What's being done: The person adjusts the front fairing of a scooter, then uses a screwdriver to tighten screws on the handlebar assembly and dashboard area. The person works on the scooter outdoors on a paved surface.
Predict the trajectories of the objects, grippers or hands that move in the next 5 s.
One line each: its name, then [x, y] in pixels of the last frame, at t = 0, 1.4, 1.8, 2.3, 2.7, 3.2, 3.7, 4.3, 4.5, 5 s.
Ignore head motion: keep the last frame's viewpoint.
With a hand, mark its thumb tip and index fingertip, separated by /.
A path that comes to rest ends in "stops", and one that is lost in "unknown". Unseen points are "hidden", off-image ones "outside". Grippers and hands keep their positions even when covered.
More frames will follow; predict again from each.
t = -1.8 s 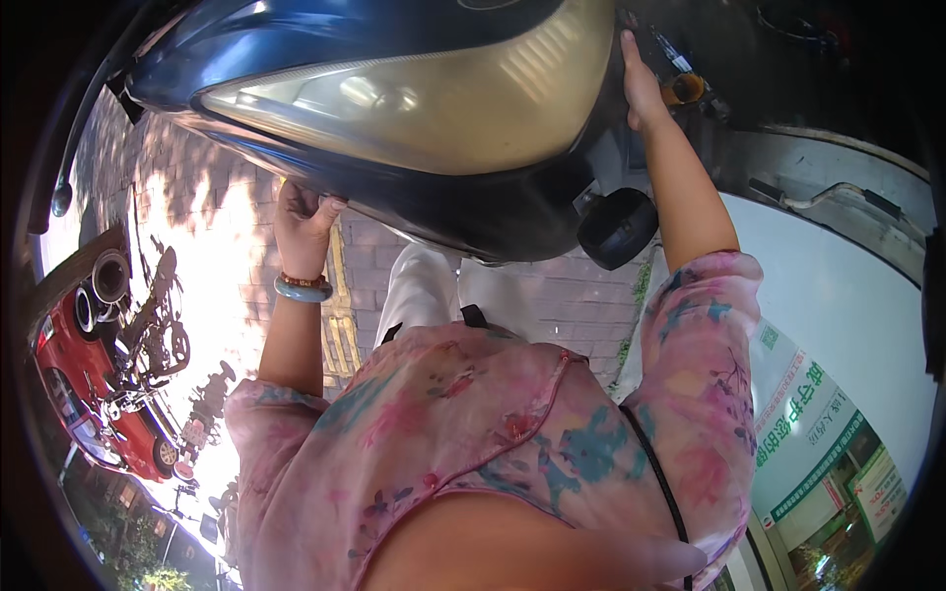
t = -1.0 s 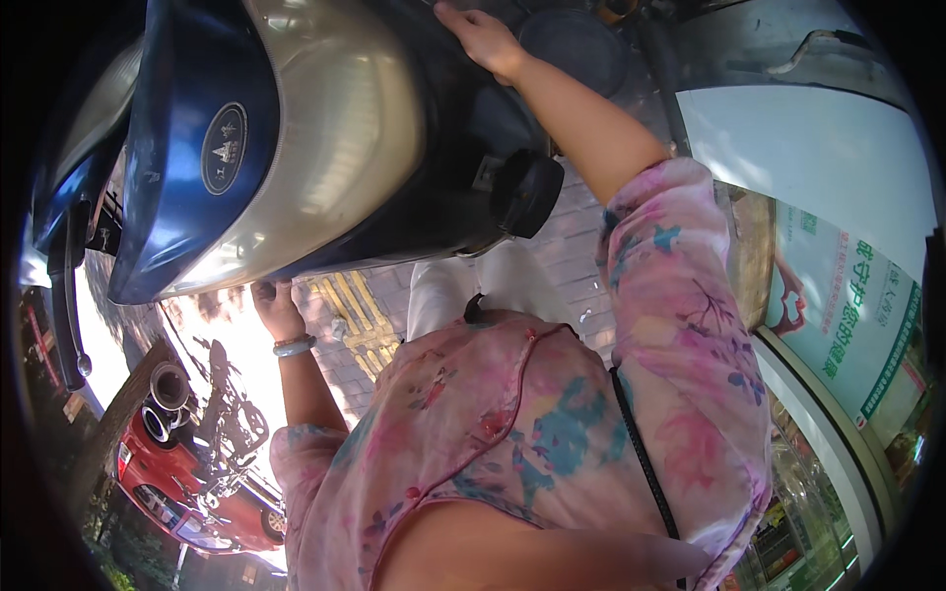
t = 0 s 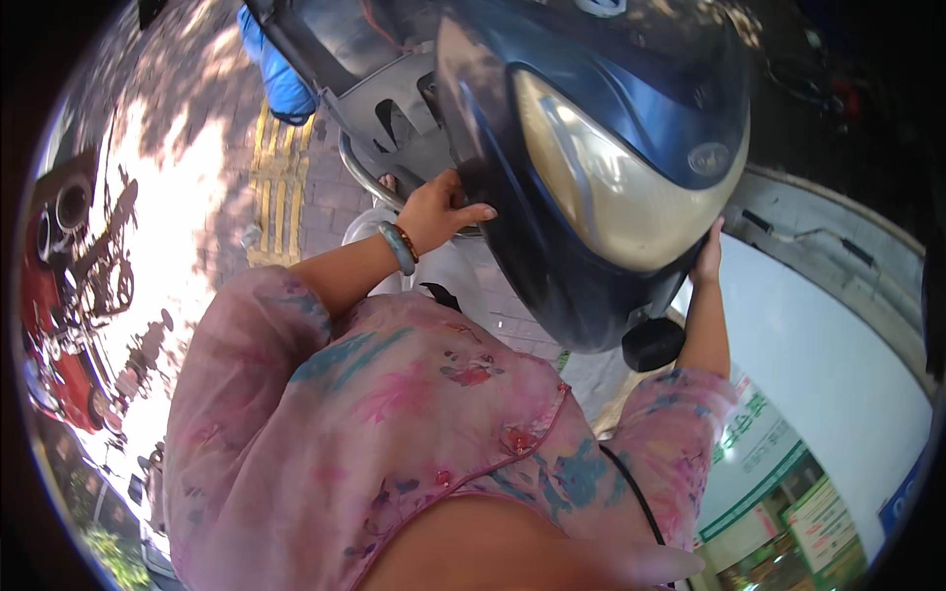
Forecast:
blue scooter front fairing with headlight: [621, 199] [429, 74] [512, 140] [463, 89] [455, 70] [440, 61] [428, 52] [447, 40] [397, 42] [438, 32]
left hand: [483, 213]/[451, 204] [276, 159]/[271, 146] [318, 171]/[305, 152] [336, 116]/[327, 113] [331, 96]/[316, 96] [317, 94]/[303, 99] [307, 66]/[295, 79] unknown
right hand: [723, 216]/[694, 210] outside [619, 46]/[600, 58] [590, 52]/[578, 67] [587, 37]/[579, 53] [574, 33]/[570, 43] [561, 12]/[563, 23] [563, 46]/[583, 48] [550, 57]/[557, 60] [492, 75]/[510, 70]

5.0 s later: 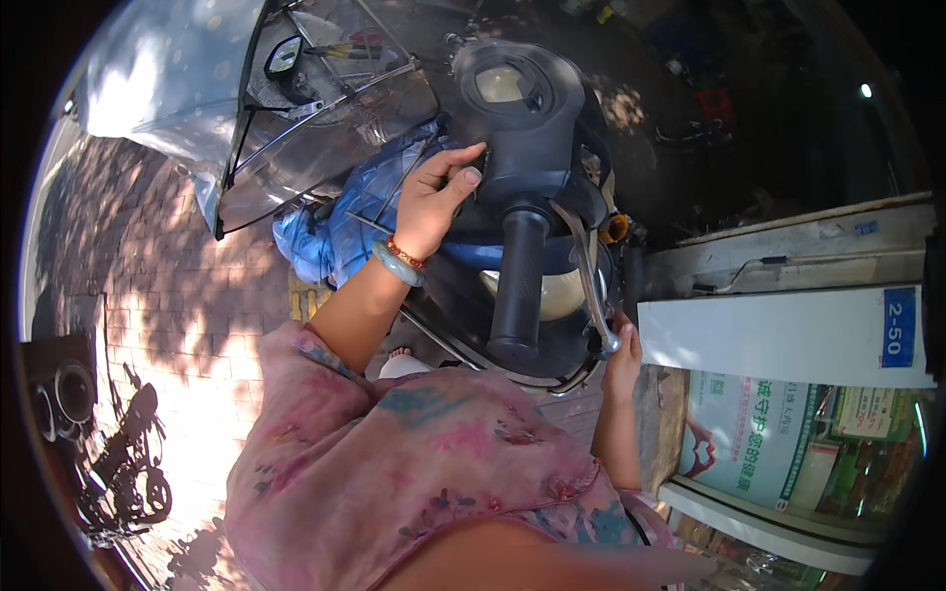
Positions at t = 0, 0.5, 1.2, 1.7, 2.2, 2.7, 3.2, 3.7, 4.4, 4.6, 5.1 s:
blue scooter front fairing with headlight: [550, 298] [550, 298] [550, 298] [550, 298] [550, 298] [549, 275] [547, 279] [555, 294] [550, 294] [551, 290] [557, 285]
left hand: [475, 174]/[479, 151] [426, 135]/[443, 129] [462, 110]/[449, 100] [417, 126]/[408, 121] [437, 321]/[419, 323] [465, 326]/[442, 330] [455, 331]/[438, 328] [459, 341]/[445, 331] [469, 350]/[456, 341] stops
right hand: [628, 324]/[618, 311] [570, 330]/[573, 318] [637, 352]/[609, 331] [642, 344]/[615, 331] [635, 282]/[619, 278] [584, 251]/[573, 247] [585, 247]/[576, 241] [577, 249]/[577, 231] [579, 285]/[580, 272] stops

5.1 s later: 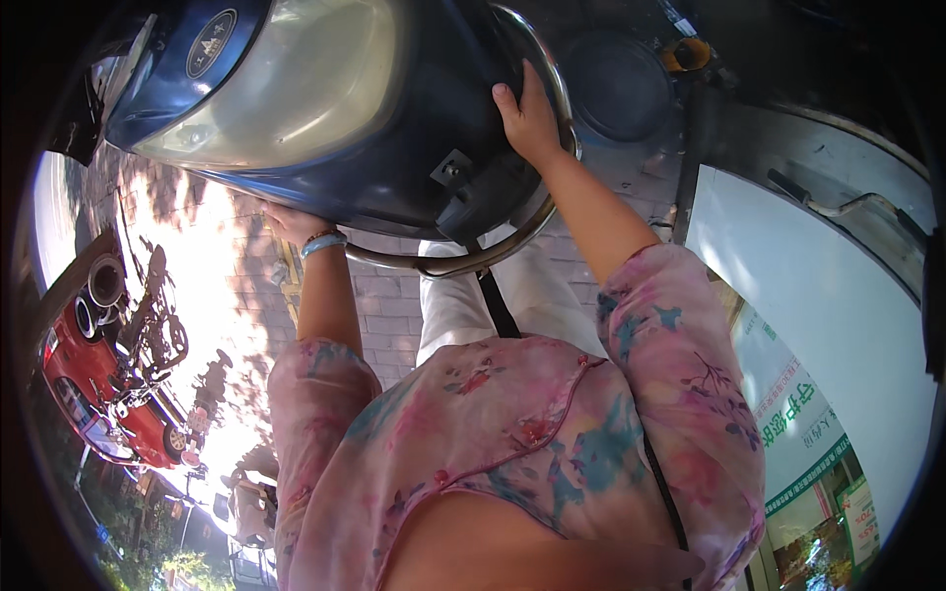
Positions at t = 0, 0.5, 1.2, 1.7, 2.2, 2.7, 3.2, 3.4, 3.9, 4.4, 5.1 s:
left hand: [260, 203]/[269, 187] [301, 209]/[293, 200] [316, 282]/[322, 271] [329, 284]/[333, 268] [502, 163]/[477, 166] outside outside outside outside outside unknown
right hand: [493, 88]/[526, 62] [495, 148]/[533, 94] [649, 235]/[645, 231] [704, 177]/[688, 176] [778, 134]/[761, 131] outside unknown

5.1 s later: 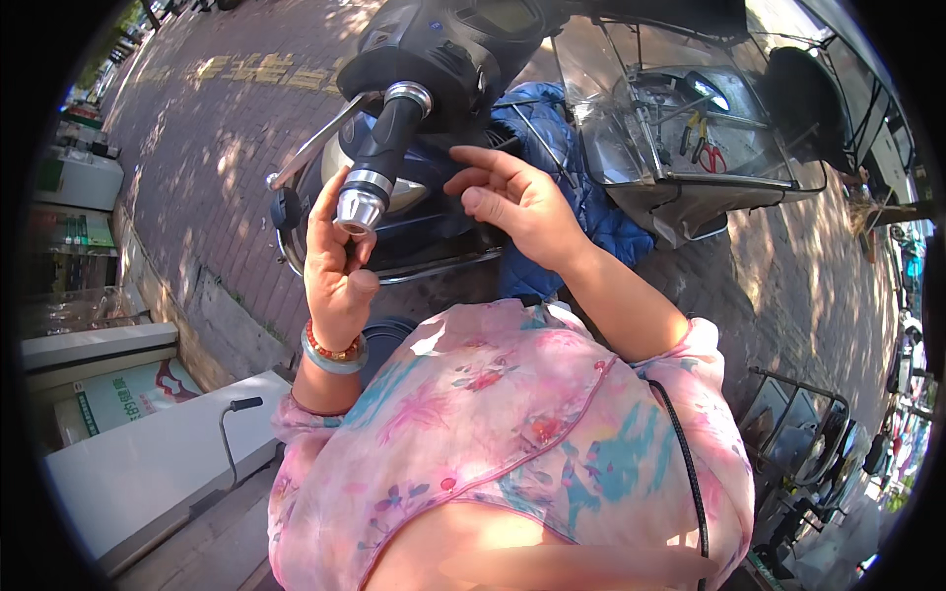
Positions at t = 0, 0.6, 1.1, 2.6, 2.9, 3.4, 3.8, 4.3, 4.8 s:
scooter handlebar assembly with dashboard: [451, 44] [461, 48] [442, 54] [436, 121] [439, 104] [435, 81] [430, 77] [385, 56] [408, 23]
left hand: [365, 273]/[336, 174] [332, 186]/[313, 156] [328, 180]/[298, 159] [296, 142]/[272, 193] [301, 131]/[284, 175] [305, 120]/[299, 153] [288, 141]/[293, 157] [270, 125]/[286, 135] [276, 106]/[293, 107]
right hand: [461, 200]/[459, 149] [450, 168]/[447, 112] [458, 141]/[457, 118] [437, 162]/[437, 143] [438, 169]/[438, 146] [434, 147]/[433, 141] [422, 151]/[430, 146] [408, 140]/[424, 137] [402, 119]/[423, 112]

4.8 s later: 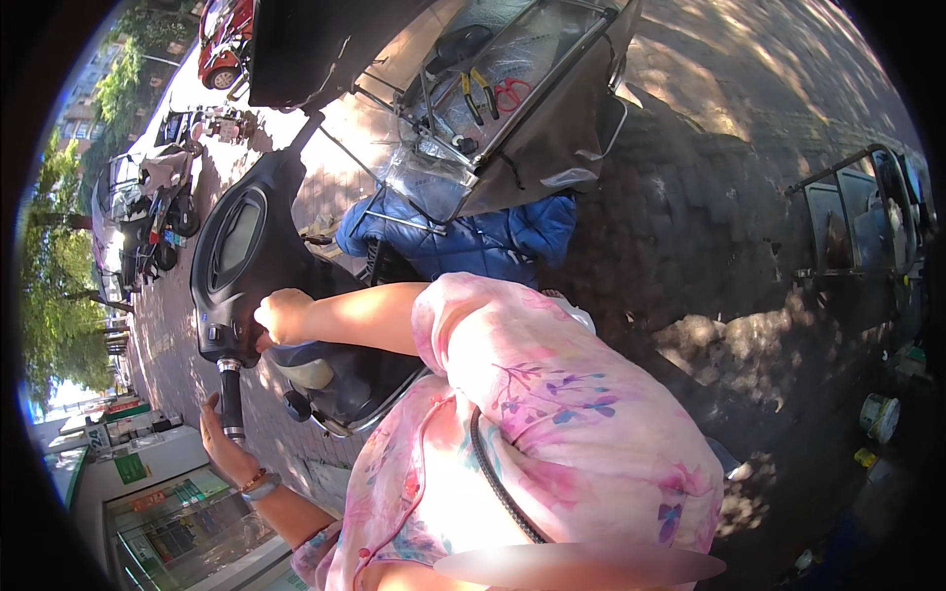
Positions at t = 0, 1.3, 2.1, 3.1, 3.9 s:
scooter handlebar assembly with dashboard: [244, 251] [231, 260] [233, 275] [260, 244] [272, 255]
left hand: [203, 409]/[215, 394] [213, 389]/[196, 398] [224, 416]/[208, 434] [239, 429]/[236, 422] [238, 434]/[237, 428]
right hand: [261, 351]/[274, 328] [474, 273]/[466, 255] [538, 202]/[520, 186] [288, 381]/[267, 324] [300, 373]/[275, 333]

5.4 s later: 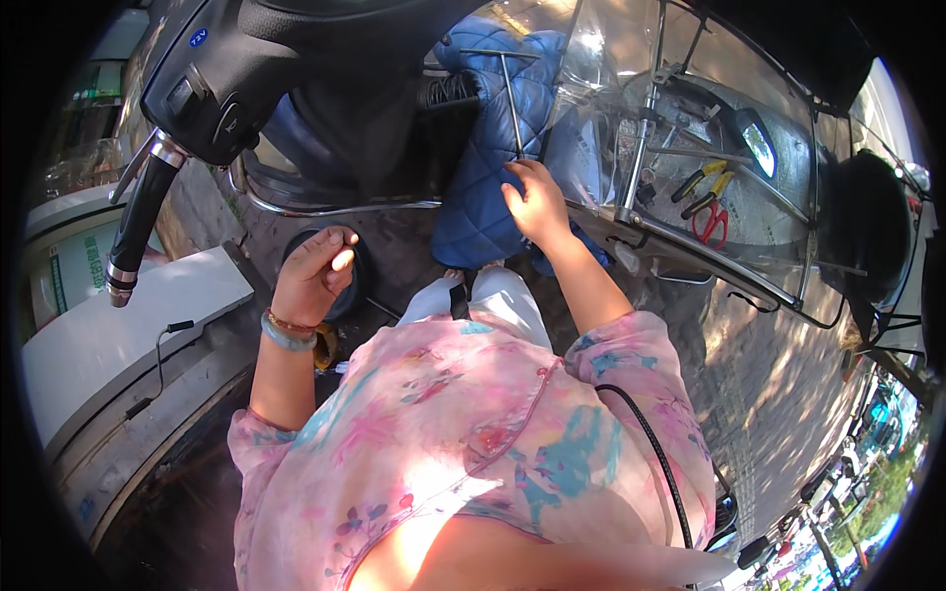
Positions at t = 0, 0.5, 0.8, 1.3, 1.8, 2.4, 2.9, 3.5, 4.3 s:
long green-handled screwdriver: hidden hidden hidden hidden hidden [536, 53] [553, 111] [548, 188] [485, 225]
small screw: hidden hidden hidden hidden hidden hidden [279, 201] [287, 222] [334, 179]
left hand: [335, 235]/[353, 238] [349, 253]/[364, 255] [335, 251]/[348, 254] [268, 210]/[275, 208] [268, 165]/[270, 158] [279, 148]/[268, 129] [267, 197]/[287, 197] [279, 217]/[295, 201] [347, 193]/[282, 178]
right hand: [511, 185]/[514, 164] [490, 110]/[536, 99] [499, 96]/[529, 104] [566, 60]/[581, 73] [563, 85]/[583, 92] [541, 68]/[553, 70] [524, 112]/[534, 101] [550, 276]/[572, 212] [545, 258]/[537, 222]

